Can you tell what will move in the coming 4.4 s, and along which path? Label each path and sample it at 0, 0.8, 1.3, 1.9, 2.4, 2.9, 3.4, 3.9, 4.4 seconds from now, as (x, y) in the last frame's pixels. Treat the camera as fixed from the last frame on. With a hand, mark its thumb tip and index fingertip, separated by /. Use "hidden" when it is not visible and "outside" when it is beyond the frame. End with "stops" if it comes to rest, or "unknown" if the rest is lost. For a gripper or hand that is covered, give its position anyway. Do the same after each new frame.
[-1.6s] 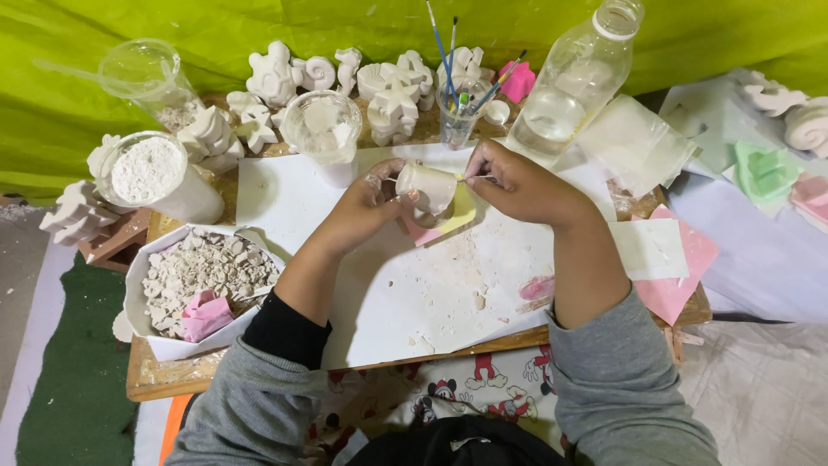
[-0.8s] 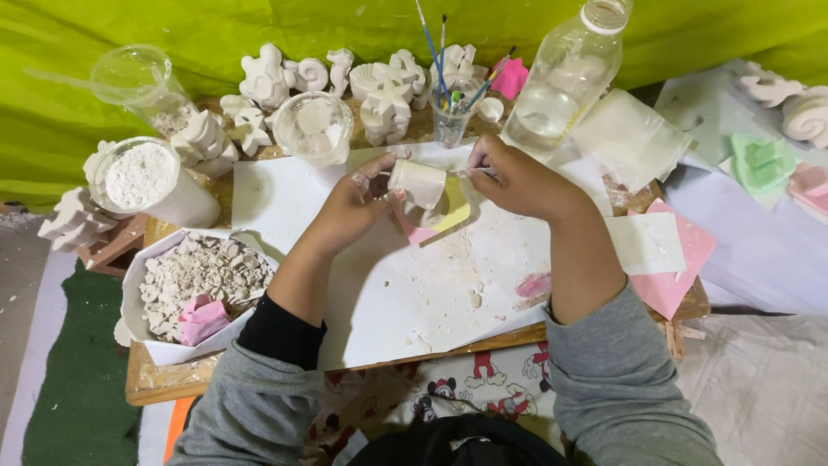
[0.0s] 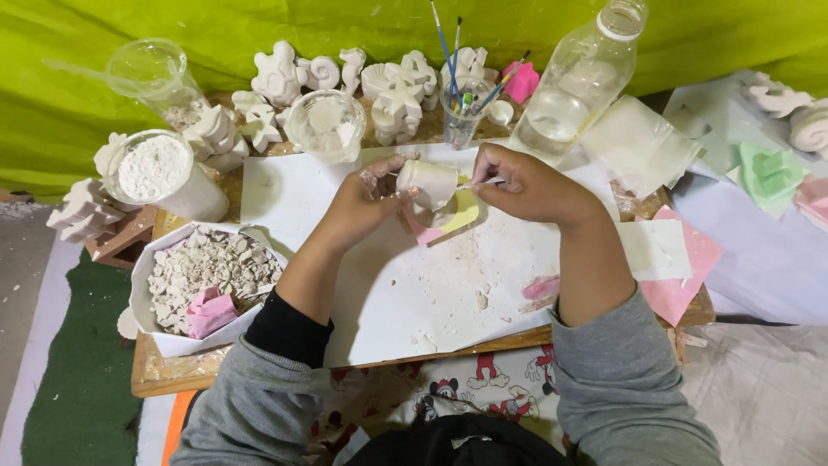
small plaster-coated mixing cup: (428, 183) (428, 182) (425, 180) (421, 174) (414, 163) (409, 155) (405, 154) (404, 160) (399, 163)
small white plastic spoon: (476, 184) (480, 177) (482, 182) (475, 193) (469, 188) (451, 189) (446, 191) (446, 187) (471, 162)
left hand: (412, 194)/(402, 162) (409, 194)/(402, 162) (405, 190)/(397, 160) (406, 182)/(399, 153) (406, 172)/(405, 142) (394, 168)/(397, 144) (383, 164)/(390, 142) (378, 167)/(385, 146) (372, 168)/(388, 143)
right hand: (479, 187)/(478, 182) (491, 180)/(492, 175) (492, 183)/(490, 180) (489, 193)/(493, 191) (476, 186)/(472, 183) (455, 166)/(447, 174) (452, 171)/(443, 182) (456, 164)/(447, 173) (496, 139)/(487, 147)

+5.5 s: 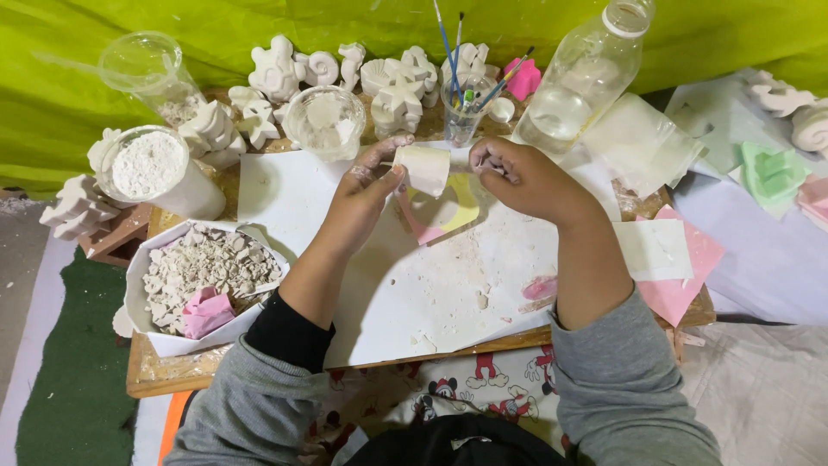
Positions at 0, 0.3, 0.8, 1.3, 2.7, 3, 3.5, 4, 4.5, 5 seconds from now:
small plaster-coated mixing cup: (422, 168) (428, 172) (431, 176) (433, 183) (424, 179) (424, 175) (428, 173) (425, 175) (417, 169) (408, 167)
small white plastic spoon: (481, 164) (468, 166) (475, 172) (475, 184) (482, 174) (475, 168) (478, 169) (477, 183) (467, 186) (473, 189)
left hand: (401, 170)/(407, 141) (409, 174)/(417, 146) (414, 175)/(422, 149) (411, 179)/(418, 154) (403, 173)/(414, 148) (400, 173)/(409, 147) (410, 177)/(411, 149) (407, 173)/(409, 146) (397, 162)/(403, 137) (384, 163)/(395, 143)
right hand: (489, 170)/(476, 167) (477, 166)/(472, 166) (492, 165)/(483, 169) (486, 176)/(482, 180) (489, 170)/(490, 174) (482, 167)/(481, 171) (469, 170)/(470, 171) (486, 181)/(485, 188) stops

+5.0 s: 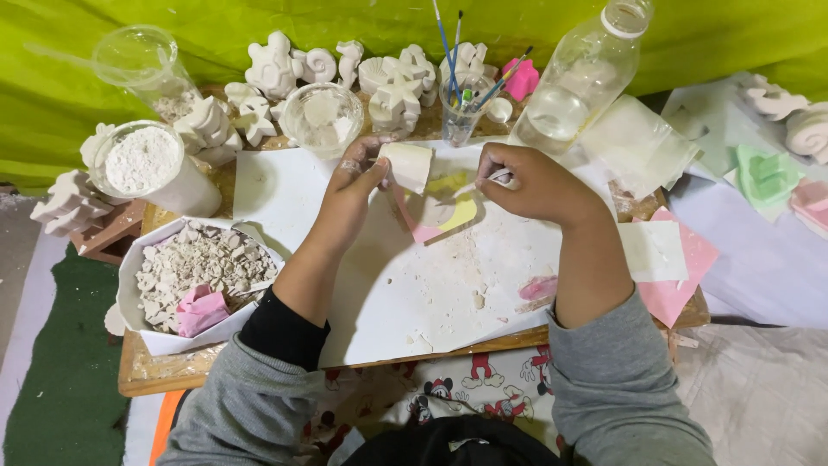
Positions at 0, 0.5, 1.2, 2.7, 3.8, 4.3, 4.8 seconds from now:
small plaster-coated mixing cup: (406, 166) (399, 169) (403, 174) (429, 167) (430, 181) (416, 174) (410, 168)
small white plastic spoon: (471, 188) (461, 176) (446, 173) (468, 191) (477, 178) (480, 176) (477, 182)
left hand: (382, 161)/(393, 141) (377, 165)/(389, 147) (374, 170)/(384, 147) (404, 172)/(398, 150) (416, 188)/(405, 167) (386, 165)/(392, 153) (377, 162)/(387, 149)
right hand: (482, 184)/(483, 186) (481, 168)/(479, 165) (456, 179)/(461, 182) (479, 180)/(478, 184) (493, 175)/(492, 178) (500, 167)/(495, 165) (490, 176)/(486, 176)

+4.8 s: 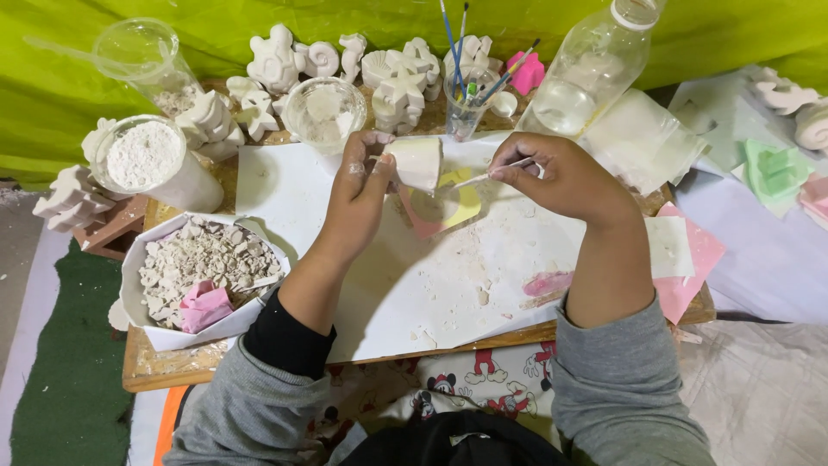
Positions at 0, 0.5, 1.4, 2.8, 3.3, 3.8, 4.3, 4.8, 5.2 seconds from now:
small plaster-coated mixing cup: (414, 163) (412, 167) (401, 164) (331, 190) stops
small white plastic spoon: (481, 177) (472, 159) (457, 141) (344, 153) stops
left hand: (381, 157)/(391, 144) (385, 160)/(404, 149) (412, 206)/(406, 162) (342, 202)/(285, 170) (404, 223)/(388, 185) (419, 238)/(403, 197) (403, 240)/(394, 196) (403, 241)/(396, 206) (401, 246)/(396, 214)
right hand: (495, 172)/(491, 172) (493, 151)/(494, 142) (495, 126)/(488, 95) (478, 195)/(471, 169) (479, 202)/(473, 175) (477, 200)/(471, 174) (473, 205)/(464, 171) (473, 209)/(464, 175) (476, 214)/(466, 180)

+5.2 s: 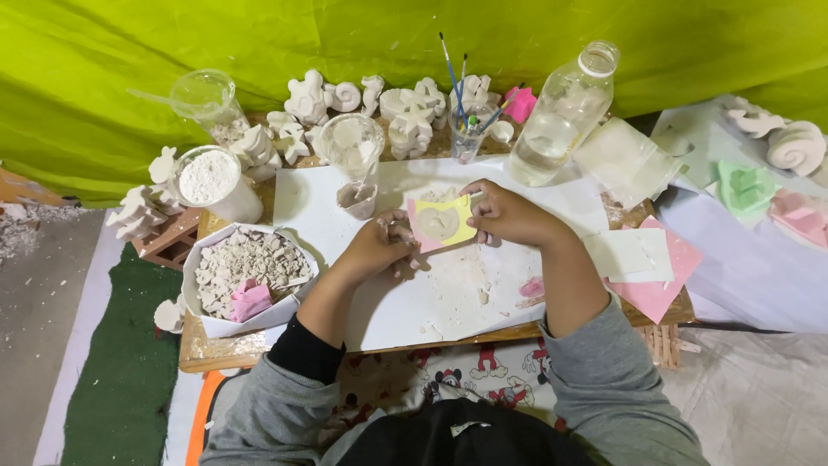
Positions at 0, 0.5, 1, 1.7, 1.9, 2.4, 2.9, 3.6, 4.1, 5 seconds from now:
right hand: (473, 222)/(467, 195) (473, 221)/(466, 195) (474, 227)/(468, 200) (474, 223)/(467, 199) (474, 221)/(467, 198) (475, 220)/(467, 196) (473, 220)/(467, 194) (475, 222)/(469, 193) (475, 229)/(467, 200) (630, 235)/(634, 213)

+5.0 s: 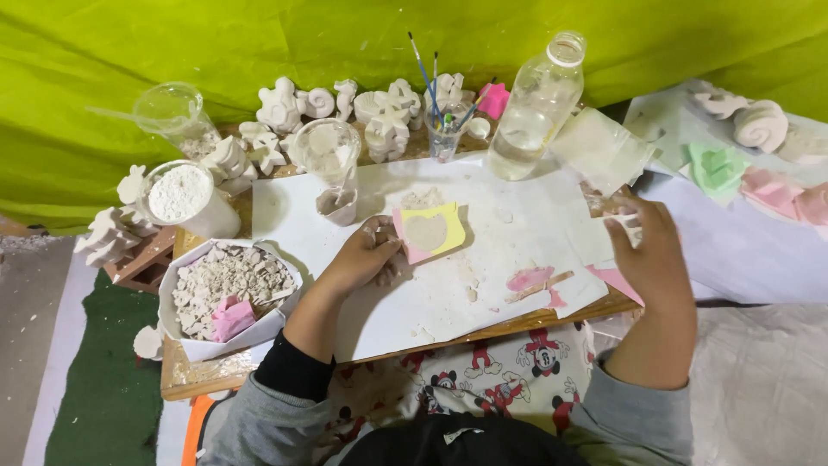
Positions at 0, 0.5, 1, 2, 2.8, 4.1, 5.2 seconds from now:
white paper square with plaster smear: (618, 236) (636, 239) (651, 204) (615, 215) stops
plain white paper square: (589, 242) (589, 242) (589, 242) (564, 211) (438, 189) (588, 224) (588, 224)
pink paper sheet: (618, 281) (618, 281) (618, 281) (618, 281) (618, 281) (631, 252) (709, 205)
left hand: (396, 241)/(397, 228) (402, 240)/(398, 227) (400, 236)/(392, 212) (405, 237)/(403, 219) (391, 210)/(388, 209) (394, 212)/(398, 221) (391, 213)/(393, 225)
right hand: (612, 222)/(614, 200) (624, 261)/(635, 254) (677, 226)/(690, 226) (581, 217)/(594, 209) (460, 193)/(462, 186) (664, 220)/(659, 205) (718, 229)/(742, 258)

